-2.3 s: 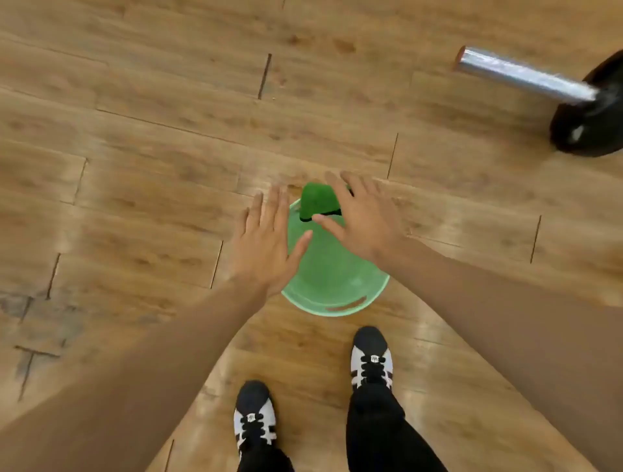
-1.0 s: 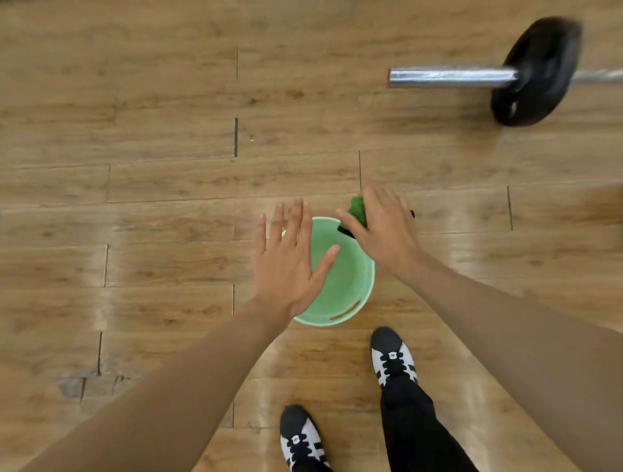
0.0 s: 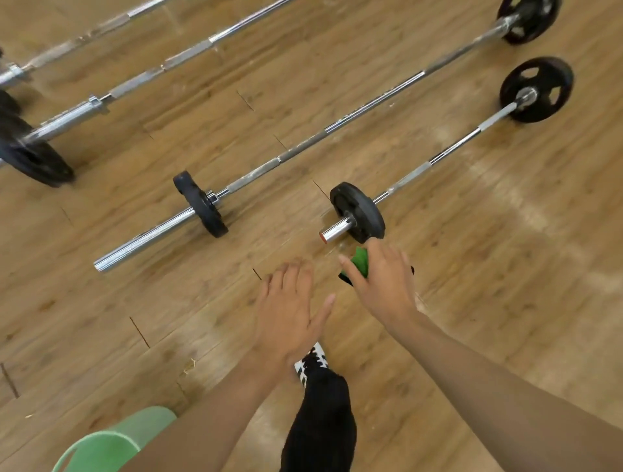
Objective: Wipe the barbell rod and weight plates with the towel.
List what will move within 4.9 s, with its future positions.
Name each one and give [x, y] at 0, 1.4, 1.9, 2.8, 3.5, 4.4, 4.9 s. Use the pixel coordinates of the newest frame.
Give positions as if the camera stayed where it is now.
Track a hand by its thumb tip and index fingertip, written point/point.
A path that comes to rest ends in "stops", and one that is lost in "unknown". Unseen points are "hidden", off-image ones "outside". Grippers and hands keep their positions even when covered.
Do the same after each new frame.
green towel with black edge: [360, 264] [339, 224] [344, 222] [342, 223] [331, 216] [326, 222] [335, 219]
short barbell with black plates: [362, 210] [362, 210] [362, 210] [375, 219] stops
left hand: [331, 287]/[310, 268] [335, 239]/[324, 219] [352, 220]/[340, 207] [338, 221]/[331, 216] [338, 216]/[326, 207] [332, 223]/[329, 226] [345, 216]/[334, 215]
right hand: [342, 255]/[364, 265] [346, 225]/[339, 210] [356, 209]/[352, 184] [356, 205]/[351, 184] [349, 195]/[344, 176] [357, 205]/[349, 191] [355, 209]/[350, 187]

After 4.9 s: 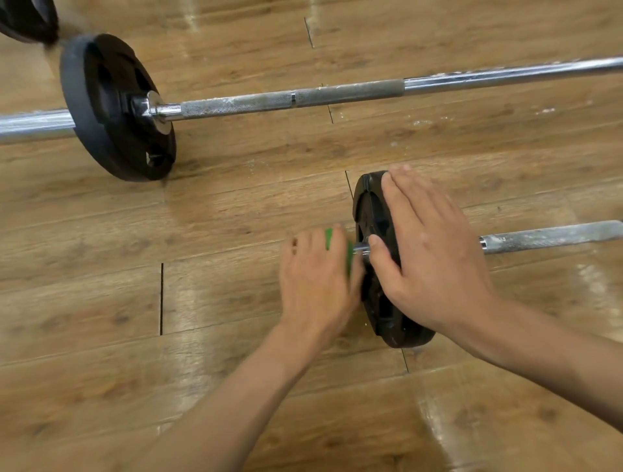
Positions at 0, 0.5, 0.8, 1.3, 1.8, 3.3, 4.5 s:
green towel with black edge: [331, 243] [334, 243] [336, 243] [330, 245] [331, 250] [327, 208] [314, 224]
short barbell with black plates: [393, 259] [390, 256] [387, 258] [390, 258] [386, 258] [380, 210] [384, 229]
left hand: [351, 246]/[334, 234] [351, 244]/[327, 223] [341, 247]/[335, 239] [330, 248]/[322, 241] [344, 257]/[330, 234] [346, 220]/[332, 192] [326, 225]/[310, 213]
right hand: [377, 232]/[392, 177] [384, 219]/[388, 175] [388, 227]/[388, 181] [391, 225]/[388, 178] [390, 221]/[385, 176] [375, 153]/[377, 131] [378, 190]/[385, 146]

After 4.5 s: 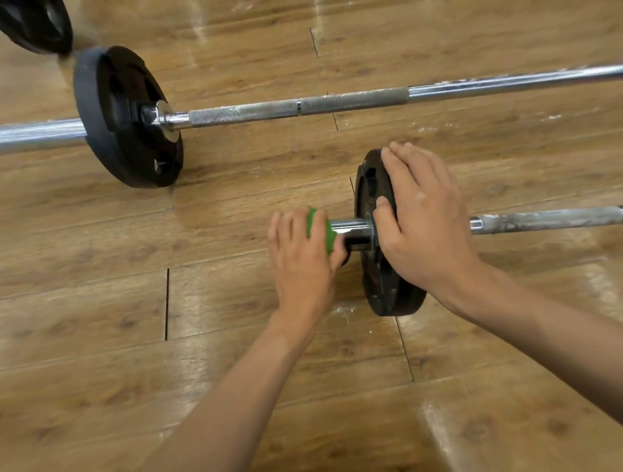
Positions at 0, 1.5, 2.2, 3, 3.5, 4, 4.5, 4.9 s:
green towel with black edge: [319, 230] [323, 255] [345, 265] [368, 301] [361, 276] [356, 265] [337, 257] [352, 232]
short barbell with black plates: [389, 236] [390, 270] [397, 282] [406, 311] [406, 302] [406, 289] [397, 274] [392, 248]
left hand: [331, 231]/[315, 219] [319, 245]/[310, 256] [360, 273]/[344, 264] [376, 315]/[365, 284] [380, 297]/[368, 274] [367, 285]/[355, 263] [349, 273]/[332, 236] [361, 262]/[356, 218]
right hand: [383, 196]/[390, 153] [399, 248]/[408, 196] [386, 261]/[398, 203] [410, 281]/[404, 227] [399, 247]/[393, 205] [394, 226]/[386, 196] [392, 223]/[392, 192] [383, 195]/[383, 160]

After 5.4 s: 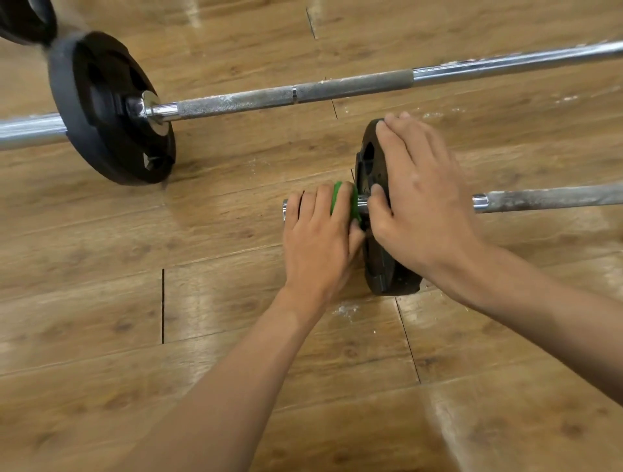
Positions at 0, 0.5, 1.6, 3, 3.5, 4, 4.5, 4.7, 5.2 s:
green towel with black edge: [339, 200] [341, 203] [318, 211] [337, 252] [328, 255] [352, 268] [349, 252] [345, 240] [502, 210]
short barbell with black plates: [387, 210] [369, 194] [367, 225] [404, 292] [405, 299] [402, 313] stops
left hand: [351, 215]/[340, 188] [352, 223]/[344, 189] [330, 218]/[320, 214] [357, 261]/[340, 248] [343, 259]/[334, 260] [342, 263]/[331, 223] [255, 243]/[257, 210] [233, 218]/[238, 185] [500, 178]/[457, 141]
right hand: [382, 186]/[390, 127] [385, 174]/[390, 120] [367, 166]/[386, 140] [391, 198]/[388, 185] [393, 208]/[391, 182] [384, 207]/[382, 172] [281, 288]/[323, 257] [260, 253]/[312, 243] [507, 167]/[514, 192]

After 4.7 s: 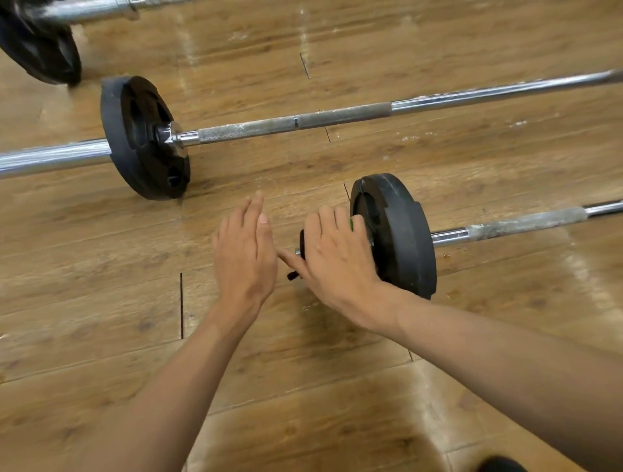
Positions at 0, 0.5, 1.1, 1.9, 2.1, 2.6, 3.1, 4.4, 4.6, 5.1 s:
green towel with black edge: [346, 232] [464, 203] [434, 238] [449, 237] [445, 236] [436, 235] [453, 217] [490, 218] [495, 233] [496, 254]
short barbell with black plates: [397, 239] [397, 239] [422, 245] [426, 254] [427, 257] [419, 238] [411, 216] [421, 236] [426, 247] [421, 270]
left hand: [258, 215]/[258, 192] [456, 176]/[428, 153] [444, 206]/[400, 174] [451, 237]/[417, 204] [450, 243]/[417, 204] [449, 202]/[409, 175] [442, 185]/[404, 158] [448, 215]/[421, 187] [463, 222]/[426, 182] [457, 269]/[424, 236]
right hand: [279, 243]/[319, 237] [464, 170]/[473, 191] [422, 239]/[408, 214] [424, 261]/[416, 227] [413, 234]/[397, 231] [437, 227]/[433, 210] [462, 204]/[453, 191] [445, 215]/[442, 226] [485, 226]/[484, 219] [506, 228]/[501, 238]

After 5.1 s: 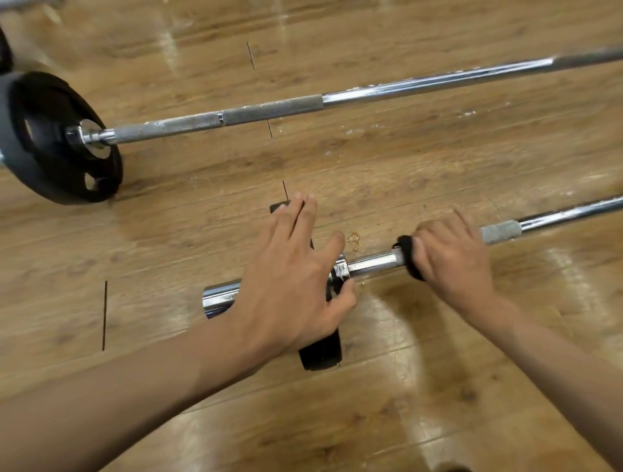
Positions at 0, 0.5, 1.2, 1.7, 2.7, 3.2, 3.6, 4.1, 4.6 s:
green towel with black edge: [415, 255] [401, 236] [435, 212] [438, 184] [417, 202] [414, 256] [408, 278] [427, 237] [470, 203]
short barbell with black plates: [313, 280] [312, 266] [308, 237] [298, 204] [304, 230] [314, 288] [321, 317] [310, 286] [328, 245]
left hand: [347, 278]/[326, 242] [340, 250]/[323, 216] [334, 238]/[321, 201] [330, 205]/[314, 172] [327, 216]/[296, 176] [361, 308]/[338, 263] [371, 364]/[353, 310] [334, 278]/[337, 236] [373, 252]/[350, 211]
right hand: [421, 228]/[423, 238] [384, 231]/[389, 225] [440, 194]/[439, 199] [433, 182]/[436, 174] [408, 204]/[411, 201] [413, 238]/[412, 241] [414, 251]/[413, 266] [416, 243]/[420, 235] [462, 201]/[459, 205]

